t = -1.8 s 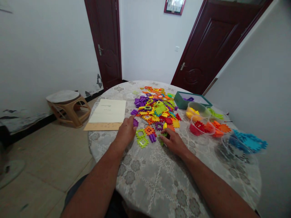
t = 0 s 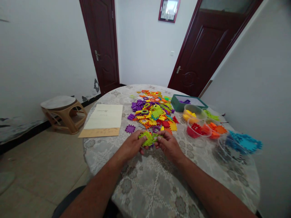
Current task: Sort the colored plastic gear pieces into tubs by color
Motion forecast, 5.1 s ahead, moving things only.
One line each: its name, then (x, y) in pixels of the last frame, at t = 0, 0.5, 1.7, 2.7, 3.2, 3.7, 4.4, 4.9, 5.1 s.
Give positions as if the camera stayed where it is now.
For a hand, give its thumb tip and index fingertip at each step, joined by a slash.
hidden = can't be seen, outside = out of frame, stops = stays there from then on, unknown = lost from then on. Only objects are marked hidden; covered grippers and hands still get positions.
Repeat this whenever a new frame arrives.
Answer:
green square gear piece: (146, 139) (147, 140) (203, 127) (213, 112) hidden hidden hidden hidden hidden
green triangular gear piece: (155, 138) (149, 140) (206, 128) hidden hidden hidden hidden hidden hidden
yellow clip piece: (162, 128) (162, 128) (162, 128) (162, 128) (162, 128) (162, 130) (160, 139) (145, 136) (143, 136)
left hand: (149, 137)/(149, 136) (153, 146)/(150, 139) (150, 136)/(146, 135) (145, 133)/(142, 132) (141, 130)/(141, 129) (142, 139)/(147, 133) (145, 139)/(145, 138) (146, 139)/(148, 134) (145, 139)/(146, 134)
right hand: (157, 137)/(158, 135) (151, 141)/(153, 140) (209, 129)/(207, 124) (222, 110)/(225, 107) (208, 119)/(204, 117) (165, 135)/(158, 126) (159, 133)/(158, 133) (160, 129)/(156, 126) (167, 120)/(164, 116)

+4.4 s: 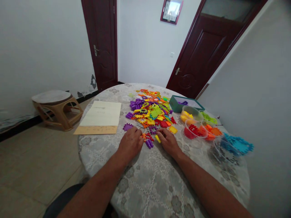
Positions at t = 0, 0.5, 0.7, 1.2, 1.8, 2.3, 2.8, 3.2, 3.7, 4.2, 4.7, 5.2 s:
yellow clip piece: (158, 139) (143, 136) (142, 135) (141, 133) (141, 135) (139, 133) (140, 132) (142, 137) (147, 142) (165, 131) (189, 115) hidden
small yellow piece: hidden hidden hidden (161, 123) (143, 133) (142, 131) (142, 131) (145, 135) (149, 141) (168, 130) hidden hidden
yellow square gear piece: (173, 130) (173, 130) (173, 130) (173, 130) (173, 130) (171, 129) (166, 124) (144, 136) (148, 142) (166, 131) (190, 115) hidden
left hand: (144, 139)/(143, 137) (144, 138)/(146, 133) (143, 138)/(144, 134) (144, 139)/(144, 129) (149, 138)/(146, 130) (146, 135)/(144, 127) (144, 139)/(143, 126) (146, 143)/(147, 129) (150, 149)/(150, 128) (153, 140)/(150, 127) (144, 127)/(141, 125) (141, 132)/(141, 128)
right hand: (157, 132)/(156, 133) (159, 129)/(155, 126) (166, 120)/(163, 117) (161, 123)/(161, 123) (150, 134)/(149, 136) (173, 131)/(173, 128) (168, 124)/(167, 125) (146, 138)/(145, 136) (148, 147)/(146, 139) (170, 130)/(165, 126) (198, 112)/(199, 110) (172, 130)/(169, 127)

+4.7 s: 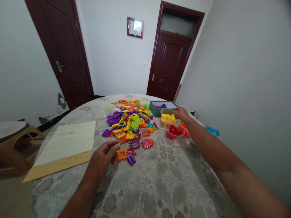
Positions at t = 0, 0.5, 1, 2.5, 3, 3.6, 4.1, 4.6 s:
round red gear: (147, 144) (147, 144) (149, 146) (146, 147) (142, 149) (144, 147) (144, 145) (139, 153)
left hand: (120, 145)/(118, 143) (119, 151)/(120, 146) (125, 157)/(126, 151) (130, 150)/(131, 149) (127, 153)/(131, 151) (129, 160)/(132, 155) (130, 153)/(129, 149) (139, 159)/(138, 152)
right hand: (173, 113)/(174, 111) (153, 138)/(150, 135) (147, 151)/(146, 144) (145, 147)/(145, 149) (143, 150)/(141, 150) (144, 147)/(143, 145) (144, 146)/(142, 140) (138, 158)/(134, 152)

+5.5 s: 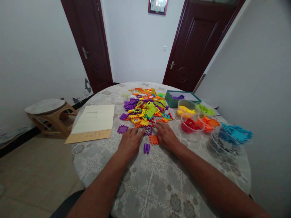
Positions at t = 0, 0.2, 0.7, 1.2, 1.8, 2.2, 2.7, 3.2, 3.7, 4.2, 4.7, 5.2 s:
red gear frame: (152, 125) (151, 124) (152, 139) (155, 136) (151, 138) (153, 136) (176, 119) (191, 125) hidden hidden hidden hidden
purple square gear frame: (148, 130) (148, 130) (148, 139) (150, 135) (147, 136) (146, 136) (141, 130) (136, 128) (134, 130) (147, 138) stops
orange square piece with holes: hidden hidden hidden hidden hidden hidden hidden (134, 143) (134, 143) (135, 143) (134, 144) (150, 138)
solid orange square gear piece: (154, 140) (154, 140) (154, 140) (154, 140) (154, 140) (154, 140) (154, 140) (154, 140) (155, 151) (161, 138) (162, 133) (154, 137)
left hand: (138, 138)/(145, 131) (140, 138)/(145, 132) (144, 143)/(146, 138) (145, 144)/(150, 132) (146, 143)/(152, 130) (150, 141)/(151, 133) (147, 137)/(144, 126) (143, 130)/(141, 123) (135, 133)/(136, 121) (135, 137)/(137, 128) (132, 149)/(133, 143) (152, 144)/(151, 134)
right hand: (160, 132)/(154, 124) (155, 129)/(151, 124) (157, 143)/(153, 142) (159, 141)/(155, 139) (157, 144)/(152, 141) (157, 147)/(152, 144) (178, 128)/(174, 124) (166, 139)/(162, 132) (155, 157)/(152, 148) (161, 136)/(162, 135) (164, 132)/(165, 128) (158, 140)/(156, 132)

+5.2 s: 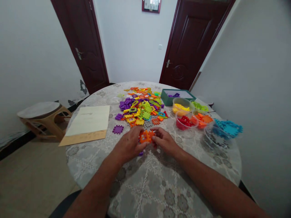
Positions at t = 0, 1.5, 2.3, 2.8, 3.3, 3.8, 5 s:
purple square gear frame: (142, 137) (142, 137) (142, 137) (142, 137) (142, 137) (143, 135) (148, 135)
orange square piece with holes: (145, 137) (199, 118) hidden hidden hidden hidden hidden
solid orange square gear piece: (149, 136) (200, 118) hidden hidden hidden hidden hidden
small orange gear piece: (156, 121) (156, 121) (153, 122) (161, 128) (202, 108) hidden hidden
left hand: (146, 142)/(145, 133) (144, 132)/(144, 129) (139, 135)/(140, 130) (140, 141)/(141, 136) (140, 141)/(140, 136) (141, 140)/(139, 136) (144, 136)/(142, 140)
right hand: (152, 138)/(150, 130) (204, 109)/(201, 107) (157, 125)/(152, 118) (164, 128)/(163, 129) (204, 110)/(203, 108) (193, 113)/(189, 111) (151, 133)/(149, 134)

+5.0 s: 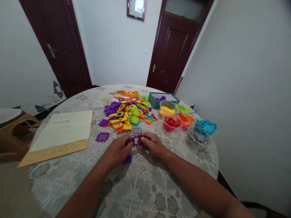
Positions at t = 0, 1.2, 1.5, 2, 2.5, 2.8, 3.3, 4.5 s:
solid purple square gear piece: (102, 137) (102, 137) (102, 137) (110, 140) (122, 144) hidden hidden hidden
purple square gear frame: (137, 140) (158, 99) (157, 100) hidden hidden hidden hidden hidden
gray gear piece: (136, 131) (136, 131) (136, 131) (132, 135) (134, 136) (137, 139) (138, 141) (146, 141)
gray gear piece: (128, 135) (128, 135) (128, 135) (128, 135) (128, 135) (130, 140) (131, 143) (141, 143)
left hand: (132, 143)/(130, 147) (115, 136)/(117, 136) (97, 137)/(104, 130) (109, 143)/(112, 136) (125, 148)/(124, 140) (125, 151)/(128, 144) (126, 149)/(128, 144) (130, 144)/(134, 135)
right hand: (140, 139)/(137, 139) (162, 99)/(160, 97) (143, 127)/(140, 124) (133, 139)/(134, 132) (131, 141)/(132, 132) (134, 143)/(135, 137) (135, 147)/(134, 138) (143, 146)/(145, 142)

